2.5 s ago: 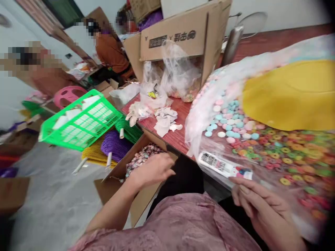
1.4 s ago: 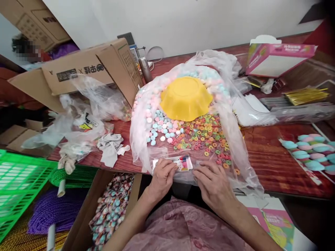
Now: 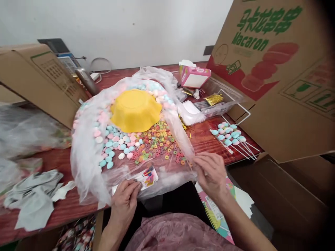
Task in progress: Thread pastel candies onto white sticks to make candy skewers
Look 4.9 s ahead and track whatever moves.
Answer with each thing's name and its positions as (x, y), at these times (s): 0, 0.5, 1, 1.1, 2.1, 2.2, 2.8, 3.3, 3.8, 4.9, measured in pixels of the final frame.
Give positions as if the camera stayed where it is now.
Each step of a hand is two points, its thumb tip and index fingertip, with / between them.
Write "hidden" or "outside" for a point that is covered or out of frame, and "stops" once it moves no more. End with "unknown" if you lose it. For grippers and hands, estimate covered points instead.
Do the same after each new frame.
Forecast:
pastel candy skewer: (221, 137) (222, 138) (176, 166) (167, 172) (162, 182) (161, 183) (160, 187) (157, 183) (157, 187) (160, 191)
printed clear candy wrapper: (140, 181) (140, 182) (138, 184) (137, 185) (137, 189) (139, 189) (139, 196) (137, 191) (138, 191) (148, 205)
left hand: (138, 186)/(141, 185) (139, 186)/(141, 184) (136, 186)/(138, 186) (136, 186)/(138, 186) (138, 189)/(139, 189) (138, 189)/(140, 190) (139, 195)/(142, 196) (137, 193)/(141, 193) (135, 193)/(141, 196) (164, 229)/(155, 207)
right hand: (198, 164)/(191, 161) (235, 148)/(234, 150) unknown

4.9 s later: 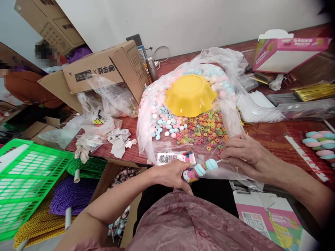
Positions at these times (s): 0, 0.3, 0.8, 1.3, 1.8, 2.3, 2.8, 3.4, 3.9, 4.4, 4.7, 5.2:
pastel candy skewer: (200, 170) (195, 171) (188, 169) (189, 170) (190, 176) (186, 176) (184, 168) (184, 173) (181, 169) (186, 167) (180, 172) (175, 165)
printed clear candy wrapper: (187, 176) (186, 176) (184, 171) (184, 171) (185, 182) (184, 177) (183, 170) (183, 174) (181, 169) (186, 167) (180, 172) (174, 165)
left hand: (198, 199)/(191, 181) (200, 202)/(193, 182) (199, 189)/(195, 175) (201, 193)/(193, 178) (197, 210)/(183, 186) (203, 200)/(192, 185) (195, 189)/(188, 175) (195, 189)/(194, 175) (198, 174)/(190, 182) (193, 162)/(198, 164) (188, 157)/(192, 162) (174, 152)/(181, 151)
right hand: (226, 159)/(220, 161) (220, 160)/(208, 160) (213, 163)/(208, 167) (216, 163)/(215, 171) (216, 163)/(208, 166) (210, 171)/(206, 177) (204, 161)/(204, 165) (198, 170)/(192, 173) (193, 158)/(184, 148) (199, 145)/(197, 150) (193, 150)/(188, 149) (180, 154)/(178, 157)

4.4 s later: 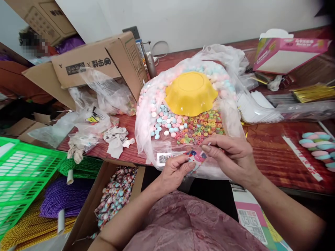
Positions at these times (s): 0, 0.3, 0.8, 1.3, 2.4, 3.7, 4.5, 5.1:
pastel candy skewer: (189, 169) (183, 174) (176, 166) (166, 169) (170, 172) (184, 175) (169, 174) (167, 166)
printed clear candy wrapper: (189, 169) (183, 174) (176, 167) (165, 171) (170, 173) (184, 175) (169, 174) (167, 166)
gold twist tie: hidden hidden hidden hidden hidden hidden (275, 122) (169, 155)
left hand: (197, 164)/(201, 166) (191, 159)/(194, 164) (175, 153)/(182, 152) (166, 154)/(177, 160) (171, 167)/(173, 173) (189, 168)/(187, 167) (174, 159)/(175, 161) (174, 160)/(179, 163)
right hand: (204, 147)/(202, 151) (197, 151)/(192, 150) (182, 155)/(180, 158) (171, 152)/(168, 153) unknown

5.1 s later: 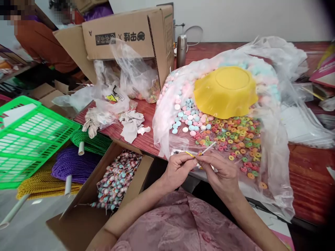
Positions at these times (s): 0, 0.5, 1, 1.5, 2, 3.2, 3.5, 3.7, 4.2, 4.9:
pastel candy skewer: (187, 165) (191, 166) (198, 167) (196, 184) (189, 189) (182, 161) hidden hidden hidden hidden
printed clear candy wrapper: (187, 165) (191, 166) (198, 167) (195, 184) (188, 189) (182, 161) hidden hidden hidden hidden
gold twist tie: (193, 155) (199, 156) (208, 161) (213, 178) (213, 206) (194, 160) hidden hidden hidden hidden
printed clear candy wrapper: (187, 157) (187, 157) (187, 157) (187, 157) (187, 157) (187, 157) (187, 157) (187, 157) (194, 158) (193, 154)
left hand: (197, 162)/(201, 166) (204, 160)/(205, 168) (211, 165)/(212, 172) (218, 187)/(213, 189) (214, 213)/(207, 203) (186, 165)/(192, 163) (134, 170)/(138, 166) (186, 170)/(190, 166) (199, 166)/(201, 163) (196, 162)/(201, 164)
right hand: (203, 160)/(197, 160) (205, 164)/(207, 164) (208, 167)/(209, 164) (221, 188)/(215, 191) (220, 204)/(207, 207) (186, 161)/(189, 170) (190, 184)/(182, 177) (256, 176)/(256, 161) outside outside

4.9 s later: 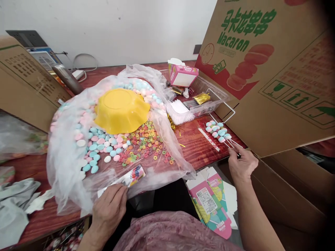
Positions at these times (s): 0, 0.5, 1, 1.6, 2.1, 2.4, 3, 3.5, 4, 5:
printed clear candy wrapper: (124, 181) (128, 182) (123, 186) (113, 190) (121, 188) (120, 188) (116, 191) (118, 192) (118, 189) (121, 196)
pastel candy skewer: (216, 135) (202, 136) (181, 138) (131, 156) (154, 170) (152, 174) (111, 167) (115, 171) (134, 153) hidden
left hand: (125, 190)/(129, 188) (120, 188)/(125, 188) (119, 190)/(123, 189) (112, 189)/(116, 189) (117, 189)/(121, 189) (117, 190)/(122, 189) (118, 190)/(118, 194) (123, 190)/(121, 194) (120, 194)/(119, 198) (123, 201)/(124, 203)

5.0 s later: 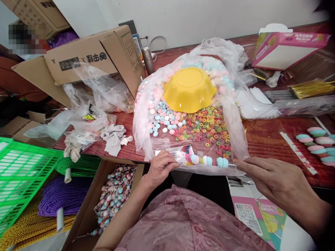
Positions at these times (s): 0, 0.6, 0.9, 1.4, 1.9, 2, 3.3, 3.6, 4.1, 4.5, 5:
printed clear candy wrapper: (177, 160) (181, 166) (184, 169) (183, 175) (183, 178) (181, 177) (179, 176) (177, 172) (175, 174) (171, 179) (173, 166)
pastel candy skewer: hidden (199, 166) (199, 169) (191, 176) (185, 178) (182, 176) (179, 176) (178, 171) (175, 174) (172, 179) (174, 164)
left hand: (179, 164)/(178, 166) (181, 168)/(183, 167) (193, 182)/(194, 165) (201, 194)/(188, 179) (206, 201)/(199, 185) (197, 202)/(194, 174) (192, 196)/(185, 183) (186, 184)/(182, 175) (190, 183)/(183, 175) (177, 165)/(183, 171) (176, 155)/(177, 155)

